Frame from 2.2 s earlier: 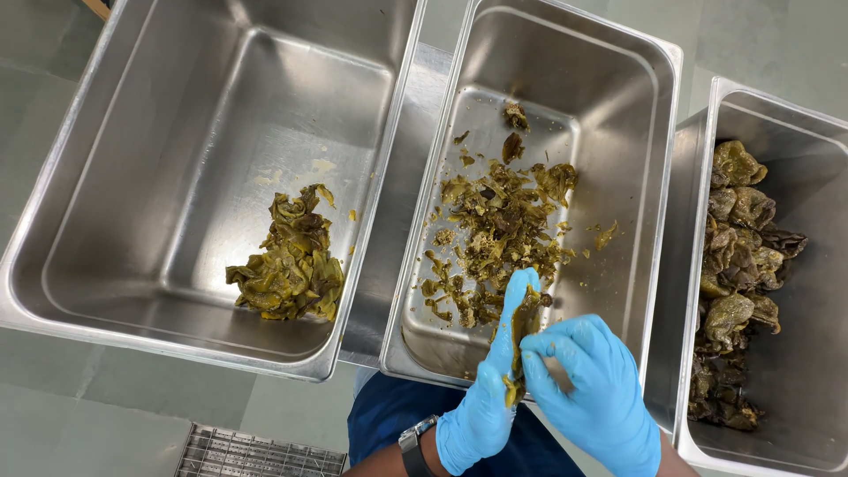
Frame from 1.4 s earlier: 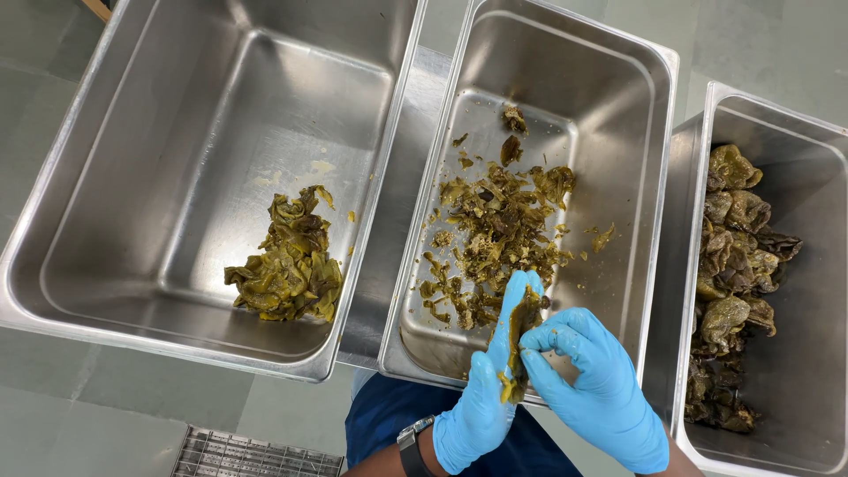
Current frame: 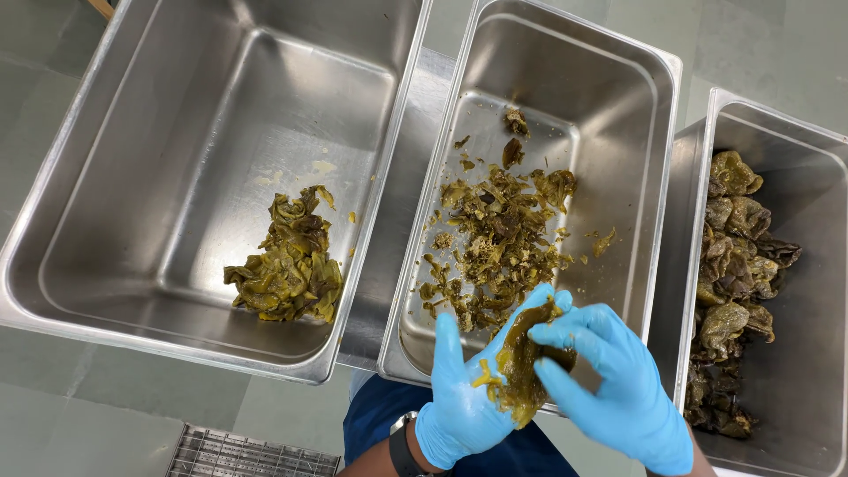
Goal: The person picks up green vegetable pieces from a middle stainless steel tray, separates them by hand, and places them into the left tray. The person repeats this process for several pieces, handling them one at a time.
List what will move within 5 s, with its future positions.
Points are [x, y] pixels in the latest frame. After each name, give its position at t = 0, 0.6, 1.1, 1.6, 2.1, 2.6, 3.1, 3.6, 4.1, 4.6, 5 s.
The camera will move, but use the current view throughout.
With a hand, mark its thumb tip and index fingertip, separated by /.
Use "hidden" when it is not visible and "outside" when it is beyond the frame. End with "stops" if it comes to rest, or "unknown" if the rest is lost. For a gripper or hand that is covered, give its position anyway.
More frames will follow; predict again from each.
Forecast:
flattened roasted green pepper piece: [529, 360] [532, 365] [533, 379] [524, 374] [529, 364] [496, 335] [491, 315] [513, 321] [507, 328] [568, 336] [585, 325]
left hand: [439, 313]/[545, 299] [435, 352]/[548, 309] [487, 369]/[541, 349] [457, 462]/[529, 430] [428, 308]/[543, 302] [406, 309]/[502, 285] [431, 315]/[489, 290] [419, 296]/[500, 262] [448, 341]/[500, 267] outside/[636, 344] [645, 435]/[610, 333]
right hand: [541, 360]/[539, 332] [530, 371]/[536, 357] [551, 364]/[562, 320] [541, 354]/[544, 330] [596, 326]/[608, 315] [565, 323]/[564, 284] [515, 399]/[504, 342] [546, 351]/[555, 290] [588, 374]/[562, 320] [620, 330]/[546, 307] [635, 361]/[551, 319]

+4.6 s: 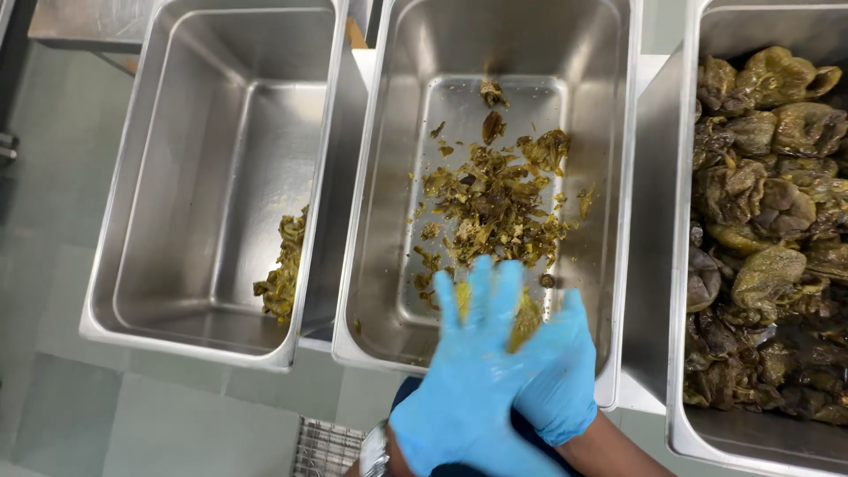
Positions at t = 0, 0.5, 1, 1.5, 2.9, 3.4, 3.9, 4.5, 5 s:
flattened roasted green pepper piece: [517, 318] [522, 305] [540, 292] [579, 277] hidden [571, 260] [564, 273] [572, 278] [449, 315]
left hand: [566, 471]/[572, 320] [577, 418]/[521, 313] [580, 428]/[541, 325] [584, 416]/[556, 316] [531, 335]/[502, 314] [541, 353]/[490, 260] [500, 420]/[493, 395] [465, 304]/[462, 249] [363, 307]/[452, 269]
right hand: [584, 305]/[513, 288] [595, 338]/[508, 302] [668, 342]/[544, 279] [729, 339]/[591, 249] unknown

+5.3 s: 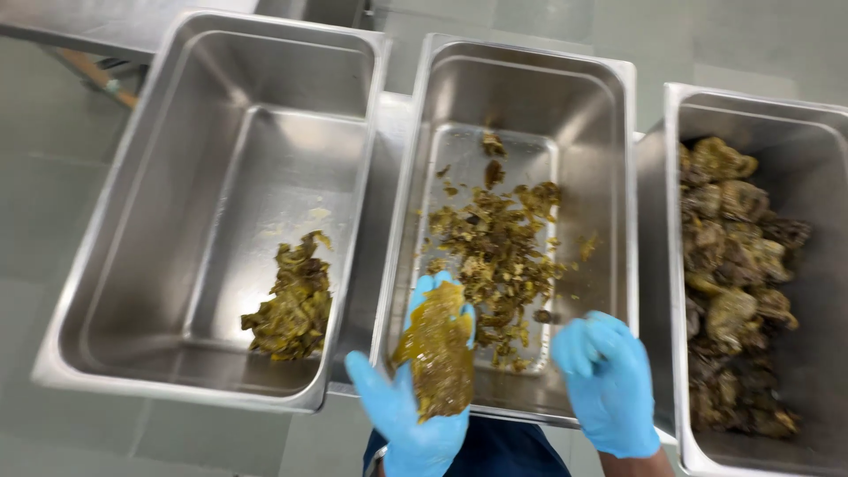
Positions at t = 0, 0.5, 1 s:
flattened roasted green pepper piece: [437, 350] [438, 385] [237, 381]
left hand: [458, 394]/[430, 366] [403, 403]/[360, 396] outside/[255, 390]
right hand: [594, 329]/[599, 357] [487, 341]/[485, 294] [464, 346]/[464, 287]

